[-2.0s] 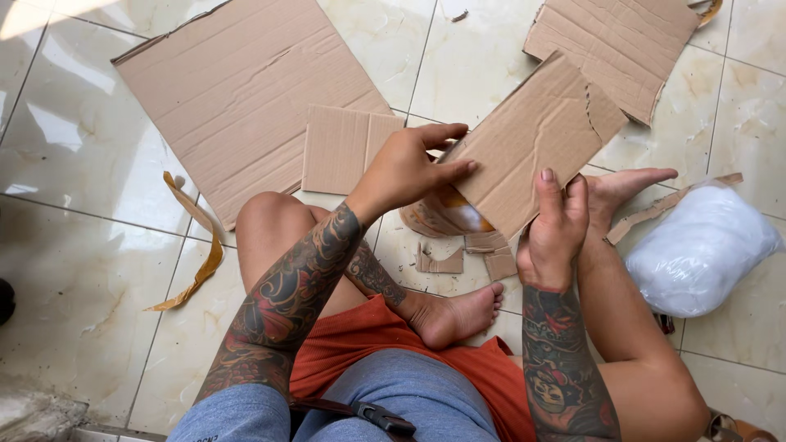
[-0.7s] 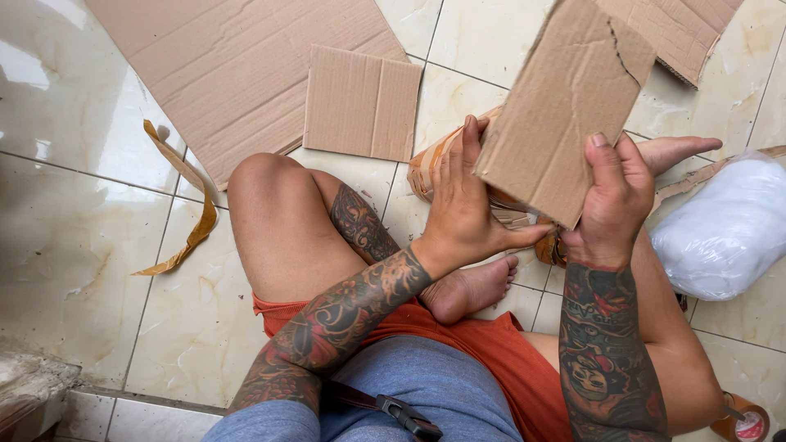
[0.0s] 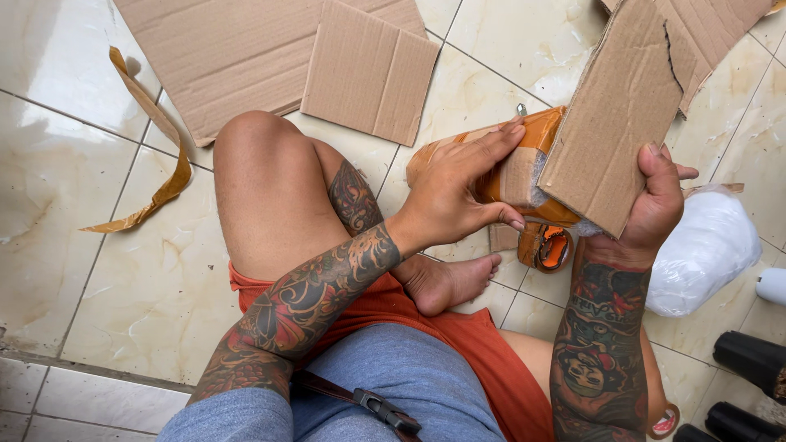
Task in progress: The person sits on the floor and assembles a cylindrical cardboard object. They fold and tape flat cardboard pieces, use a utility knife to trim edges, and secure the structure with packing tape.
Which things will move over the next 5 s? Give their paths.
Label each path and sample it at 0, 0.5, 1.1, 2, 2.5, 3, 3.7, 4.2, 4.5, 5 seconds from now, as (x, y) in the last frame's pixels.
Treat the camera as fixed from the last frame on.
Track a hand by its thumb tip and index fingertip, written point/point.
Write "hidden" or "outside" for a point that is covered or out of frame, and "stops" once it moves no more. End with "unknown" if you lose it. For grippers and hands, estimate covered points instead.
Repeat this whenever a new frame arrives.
torn rectangular cardboard piece: (617, 117) (630, 125) (604, 124) (612, 123) (604, 117) (554, 106) (577, 105) (622, 92) (639, 116) (617, 100)
taped cardboard tube: (504, 169) (515, 171) (479, 171) (456, 181) (458, 173) (465, 175) (474, 179) (487, 180) (491, 188) (477, 183)
orange tape dispenser: (545, 247) (545, 247) (545, 247) (545, 247) (545, 247) (545, 247) (545, 247) (545, 247) (556, 226) (565, 221)
left hand: (521, 231)/(523, 127) (538, 231)/(532, 137) (524, 235)/(524, 139) (525, 237)/(561, 162) (521, 233)/(571, 171) (527, 226)/(547, 184) (528, 232)/(575, 180) (581, 197)/(596, 174) (601, 213)/(610, 193) (584, 192)/(592, 182)
right hand: (653, 153)/(641, 129) (665, 165)/(653, 130) (649, 155)/(632, 129) (632, 144)/(615, 136) (624, 128)/(606, 132) (593, 108)/(565, 98) (694, 82)/(605, 67) (689, 139)/(677, 144) (722, 141)/(709, 148) (643, 192)/(635, 195)

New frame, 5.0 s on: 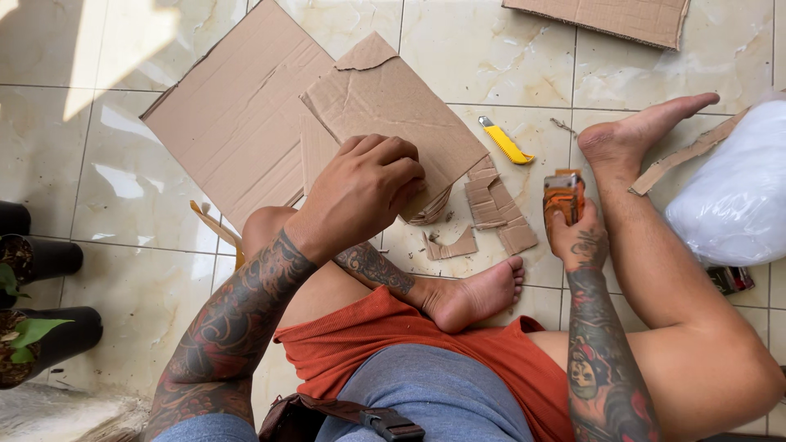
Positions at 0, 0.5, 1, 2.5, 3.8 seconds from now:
torn rectangular cardboard piece: (393, 120) (380, 107) stops
orange tape dispenser: (564, 206) (545, 227) (536, 205) hidden (570, 230)
strip of brown tape: hidden hidden hidden outside (469, 192)
left hand: (416, 187)/(419, 178) (424, 188)/(429, 177) (443, 126)/(449, 118) outside/(775, 149) (445, 168)/(432, 156)
right hand: (588, 153)/(593, 157) (585, 231)/(553, 215) (542, 218)/(533, 189) (572, 159)/(610, 149) (489, 202)/(493, 202)

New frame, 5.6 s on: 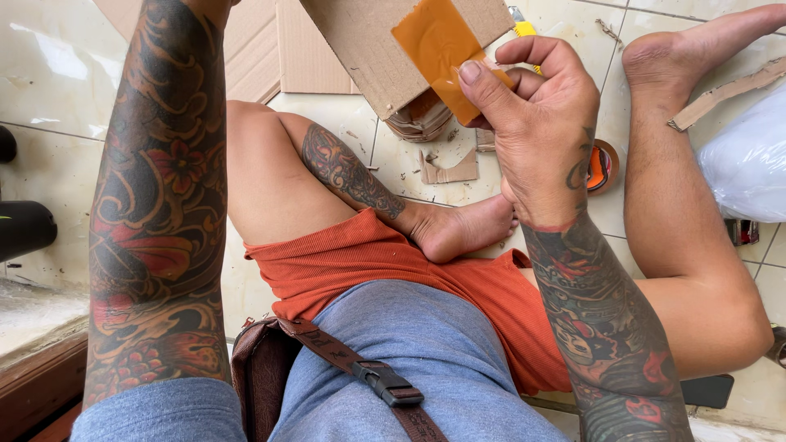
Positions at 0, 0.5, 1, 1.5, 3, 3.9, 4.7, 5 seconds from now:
strip of brown tape: (447, 55) (460, 63) (451, 73) (413, 71) (425, 49) (420, 72) (420, 57) (418, 55)
right hand: (474, 70)/(500, 53) (488, 78)/(517, 62) (476, 92)/(503, 75) (420, 103)/(444, 79) (451, 76)/(438, 94) (442, 100)/(432, 106) (442, 86)/(431, 104) (437, 86)/(428, 106)

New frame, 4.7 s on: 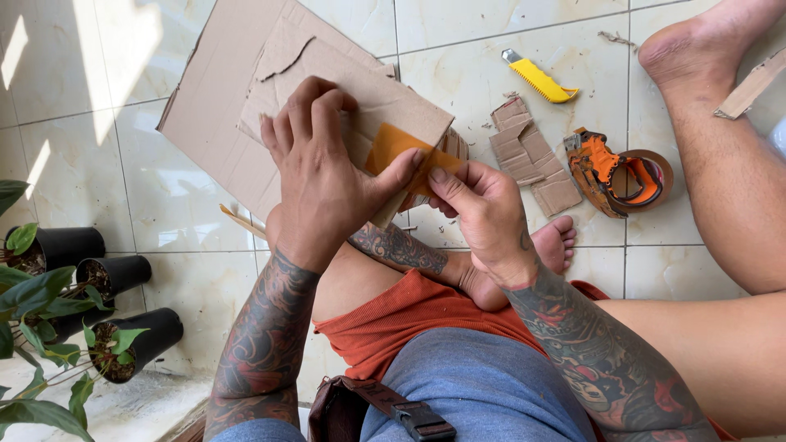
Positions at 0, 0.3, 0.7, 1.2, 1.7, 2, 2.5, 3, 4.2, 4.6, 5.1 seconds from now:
torn rectangular cardboard piece: (354, 117) (357, 118) (355, 114) (365, 113) (364, 101) (367, 105) (397, 120) (439, 120) (470, 91) stops
taped cardboard tube: (450, 152) (450, 152) (450, 152) (448, 175) (461, 171) (469, 169) (483, 165) (480, 182) hidden (487, 217) (487, 217)
orange tape dispenser: (618, 173) (618, 173) (618, 173) (618, 173) (618, 173) (618, 173) (618, 173) (618, 173) (608, 198) (590, 296) (634, 243)
strip of brown tape: (411, 160) (413, 157) (415, 164) (421, 150) (426, 145) (439, 153) (415, 223) hidden hidden (438, 266) (438, 266)
left hand: (417, 154)/(347, 105) (421, 159)/(362, 83) (416, 160)/(359, 77) (441, 161)/(381, 77) (433, 138)/(396, 71) (414, 135)/(396, 76) (403, 197)/(428, 142) (404, 199)/(451, 169) (547, 261)/(565, 167) (517, 377)/(536, 319) (603, 225)/(583, 209)
right hand: (438, 173)/(435, 187) (435, 173)/(434, 188) (462, 189)/(479, 169) (431, 233)/(459, 163) (445, 202)/(450, 133) (453, 165)/(450, 107) (454, 213)/(480, 137) (429, 227)/(485, 174) (587, 247)/(630, 199) (581, 373)/(609, 304) (639, 301)/(690, 271)

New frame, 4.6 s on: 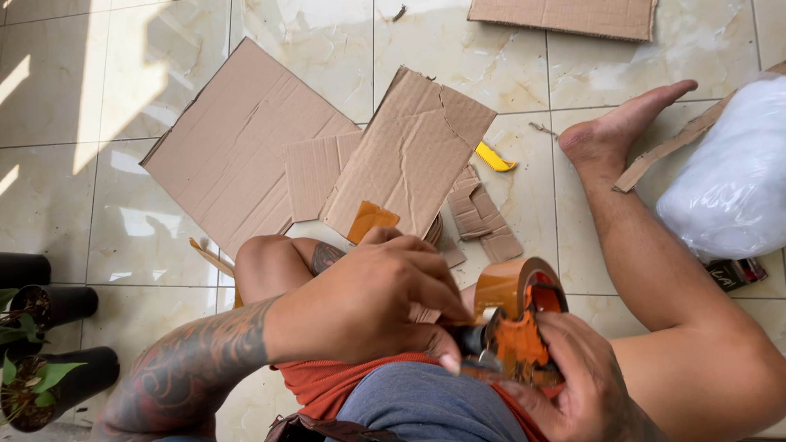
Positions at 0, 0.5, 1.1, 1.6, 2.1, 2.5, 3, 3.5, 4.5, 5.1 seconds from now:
torn rectangular cardboard piece: (408, 160) (408, 160) (408, 160) (408, 160) (408, 160) (408, 160) (408, 160) (441, 153) (413, 165) (410, 167)
orange tape dispenser: (513, 322) (547, 283) (561, 245) (553, 241) stops
strip of brown tape: hidden (481, 227) (547, 251) (466, 260) (437, 224) (432, 224) (432, 219) (428, 215) (411, 209) (406, 213)
left hand: (445, 369)/(462, 325) (491, 232)/(479, 221) (568, 278)/(544, 265) (462, 264)/(452, 255) (420, 220)/(412, 212) (405, 207)/(394, 201) (415, 205)/(397, 184) (401, 191)/(418, 149) (409, 212)/(408, 163) (415, 207)/(391, 144)
right hand: (505, 386)/(525, 326) (547, 323)/(584, 300) (575, 110)/(649, 80) (538, 282)/(457, 230) (465, 251)/(471, 218) (465, 235)/(472, 228) (455, 230)/(461, 226) (446, 228)/(444, 223) (421, 212)/(411, 213) (426, 216)/(432, 212)

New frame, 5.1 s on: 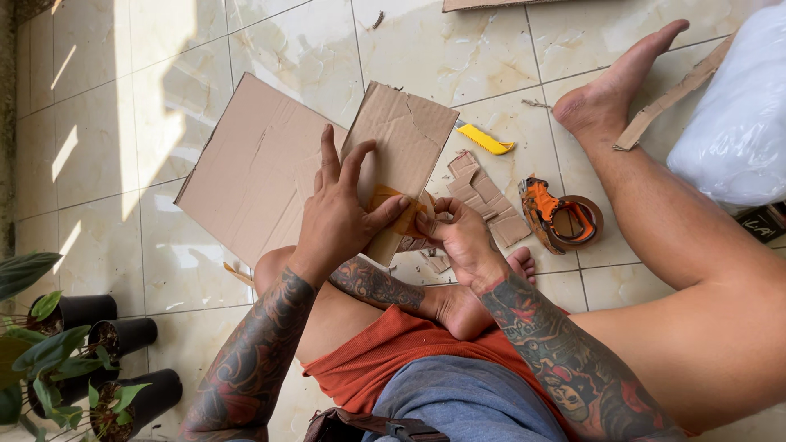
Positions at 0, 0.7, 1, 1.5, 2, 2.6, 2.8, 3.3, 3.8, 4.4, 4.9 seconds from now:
torn rectangular cardboard piece: (391, 166) (382, 163) (377, 165) (340, 161) (333, 175) (353, 178) (354, 178) (351, 195) (324, 192) (295, 178) (270, 179)
taped cardboard tube: (420, 221) (417, 209) (420, 204) (401, 206) (407, 189) (411, 193) (414, 191) (418, 179) (397, 174) (360, 169) (354, 176)
yellow utility knife: (484, 138) (484, 138) (484, 138) (484, 138) (484, 138) (484, 138) (484, 138) (484, 138) (485, 113) (385, 161) (358, 164)
strip of brown tape: (399, 209) (391, 207) (389, 205) (366, 177) (359, 152) (368, 138) (367, 135) (344, 138) (313, 163) (290, 150) (262, 152)
left hand: (405, 202)/(373, 147) (405, 199)/(370, 143) (397, 195)/(356, 146) (355, 196)/(320, 157) (346, 177)/(326, 153) (362, 176)/(360, 148) (357, 177)/(362, 150) (358, 175)/(345, 150) (313, 191)/(305, 137) (287, 177)/(286, 126) (260, 169)/(262, 134)
right hand: (418, 209)/(425, 204) (401, 253)/(420, 194) (388, 264)/(422, 197) (374, 235)/(393, 155) (385, 135)/(377, 106) (477, 179)/(489, 159) (469, 183)/(479, 161) (475, 151)/(494, 118) (487, 102)/(483, 98) (405, 176)/(393, 157) (384, 172)/(377, 196)

